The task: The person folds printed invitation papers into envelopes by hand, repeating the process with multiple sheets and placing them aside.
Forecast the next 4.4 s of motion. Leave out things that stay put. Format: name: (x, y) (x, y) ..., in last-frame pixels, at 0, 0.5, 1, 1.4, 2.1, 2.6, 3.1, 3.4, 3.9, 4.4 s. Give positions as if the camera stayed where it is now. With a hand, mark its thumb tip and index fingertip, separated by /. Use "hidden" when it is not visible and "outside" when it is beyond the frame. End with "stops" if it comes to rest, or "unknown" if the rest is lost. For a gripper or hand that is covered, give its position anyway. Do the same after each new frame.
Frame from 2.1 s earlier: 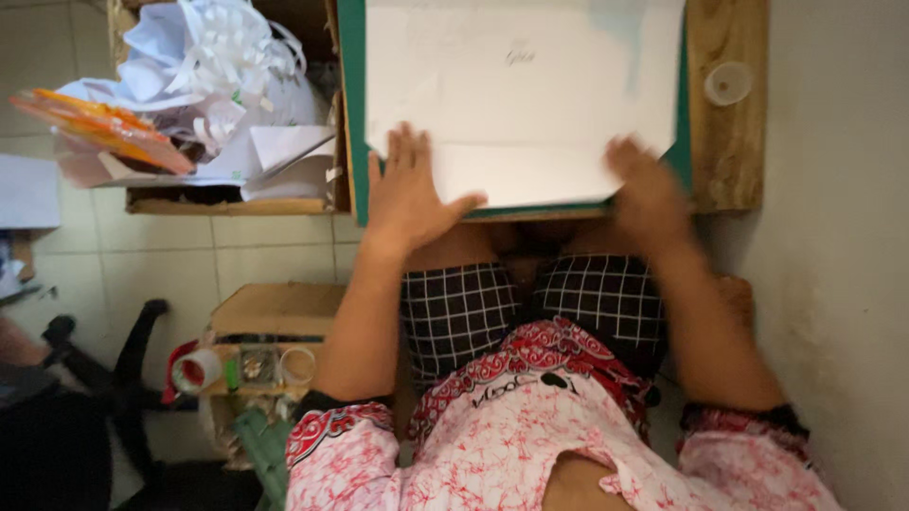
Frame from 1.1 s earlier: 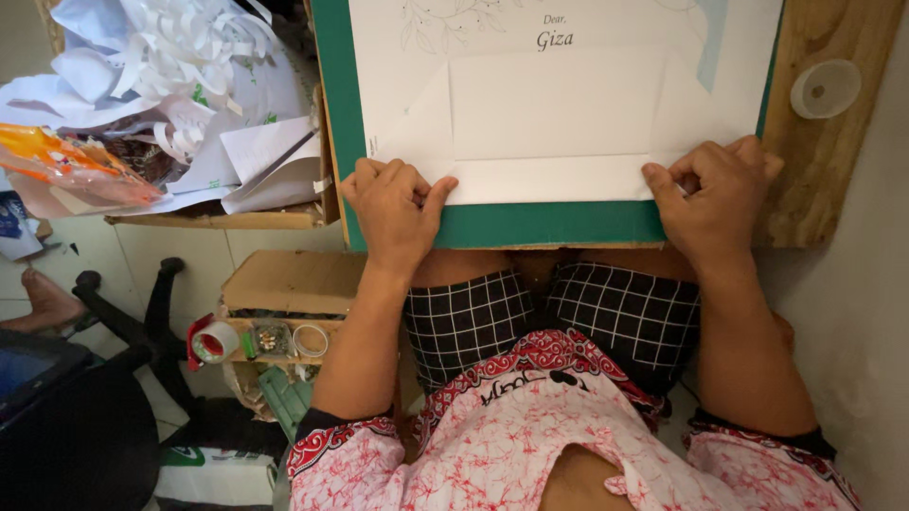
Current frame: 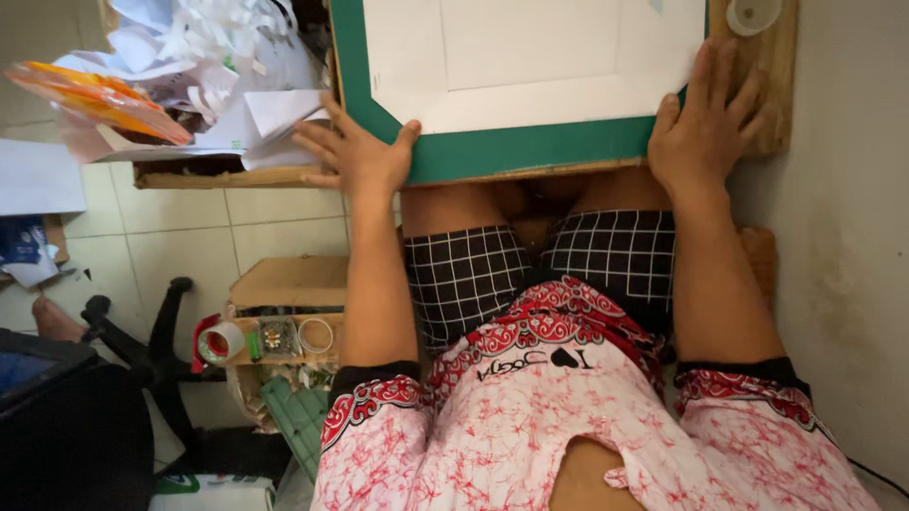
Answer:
white printed invitation paper: (534, 51) (475, 78) (531, 151) (517, 157) (511, 154) (536, 154) (548, 157) (562, 121) (540, 24) (558, 28)
small translucent plastic cup: (753, 13) (753, 13) (753, 13) (753, 13) (753, 13) (753, 13) (753, 13) (710, 34) hidden hidden
left hand: (417, 128)/(319, 98) (545, 193)/(518, 165) (427, 168)/(423, 152) (434, 146)/(408, 160) (433, 145)/(419, 141) (497, 141)/(401, 127) (439, 152)/(440, 83) (491, 136)/(479, 97) (504, 77)/outside (513, 74)/outside
right hand: (668, 102)/(714, 45) (528, 157)/(533, 146) (614, 124)/(612, 112) (590, 115)/(613, 117) (586, 108)/(596, 96) (558, 125)/(637, 62) (710, 76)/(731, 24) (697, 27)/(694, 4) (535, 92)/(527, 75) (541, 81)/(535, 41)

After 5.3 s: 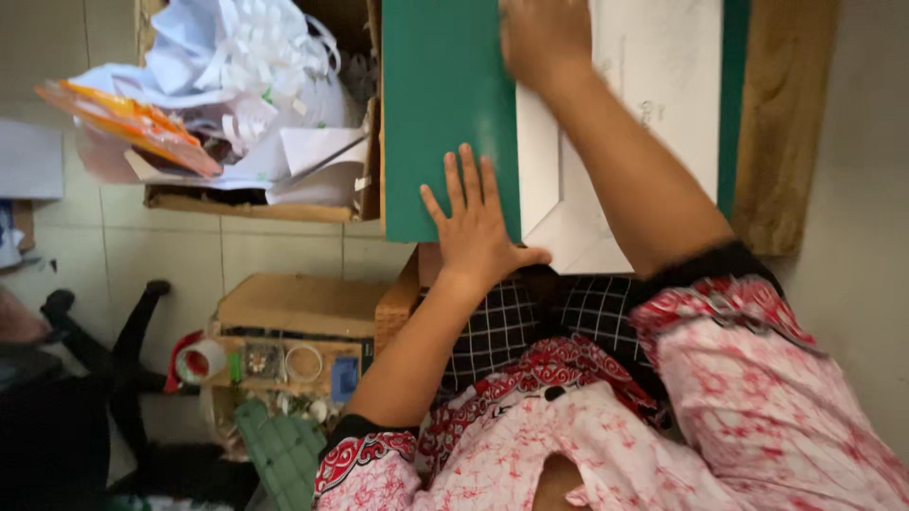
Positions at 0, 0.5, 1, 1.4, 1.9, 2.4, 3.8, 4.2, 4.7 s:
white printed invitation paper: (625, 114) (641, 116) (562, 210) (548, 224) (547, 221) (506, 222) (502, 232) (562, 110) (565, 191)
small translucent plastic cup: hidden (559, 239) (796, 88) (796, 88) (796, 88) (783, 93) (659, 240) (764, 148) (771, 119)
left hand: (545, 259)/(477, 160) (597, 34)/outside (561, 130)/(546, 51) (569, 145)/(530, 48) (573, 144)/(544, 57) (544, 93)/(550, 62) (559, 139)/(595, 110) (519, 209)/(502, 188) (579, 87)/(545, 6)

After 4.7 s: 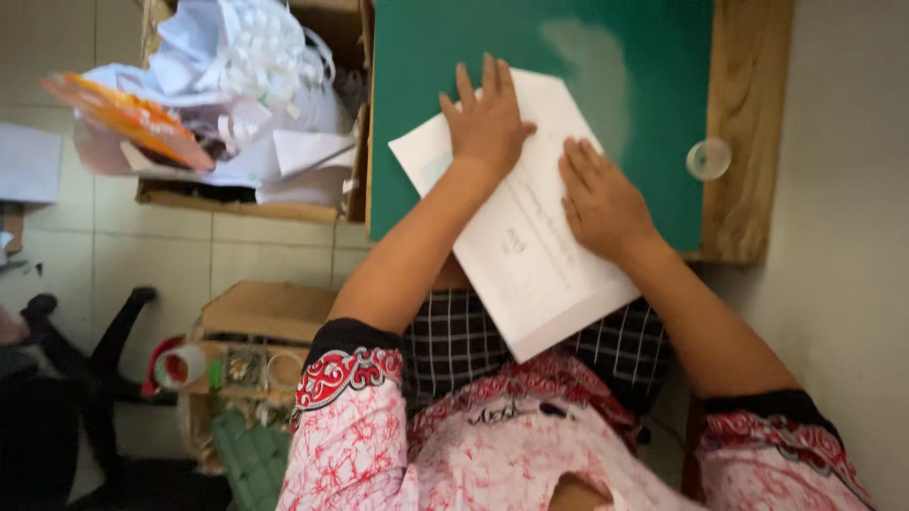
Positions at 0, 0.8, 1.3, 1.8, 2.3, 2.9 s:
white printed invitation paper: (523, 213) (571, 205) (563, 208) (548, 209) (470, 132) (462, 139)
small translucent plastic cup: (709, 159) (709, 159) (709, 159) (709, 159) (680, 151) (584, 65)
left hand: (532, 124)/(499, 57) (518, 166)/(531, 96) (542, 170)/(538, 102) (494, 230)/(444, 203) (550, 162)/(553, 134) (541, 170)/(542, 127)
right hand: (565, 194)/(568, 152) (536, 135)/(555, 59) (541, 137)/(540, 76) (545, 137)/(548, 78) (645, 178)/(668, 143) (556, 88)/(559, 83)

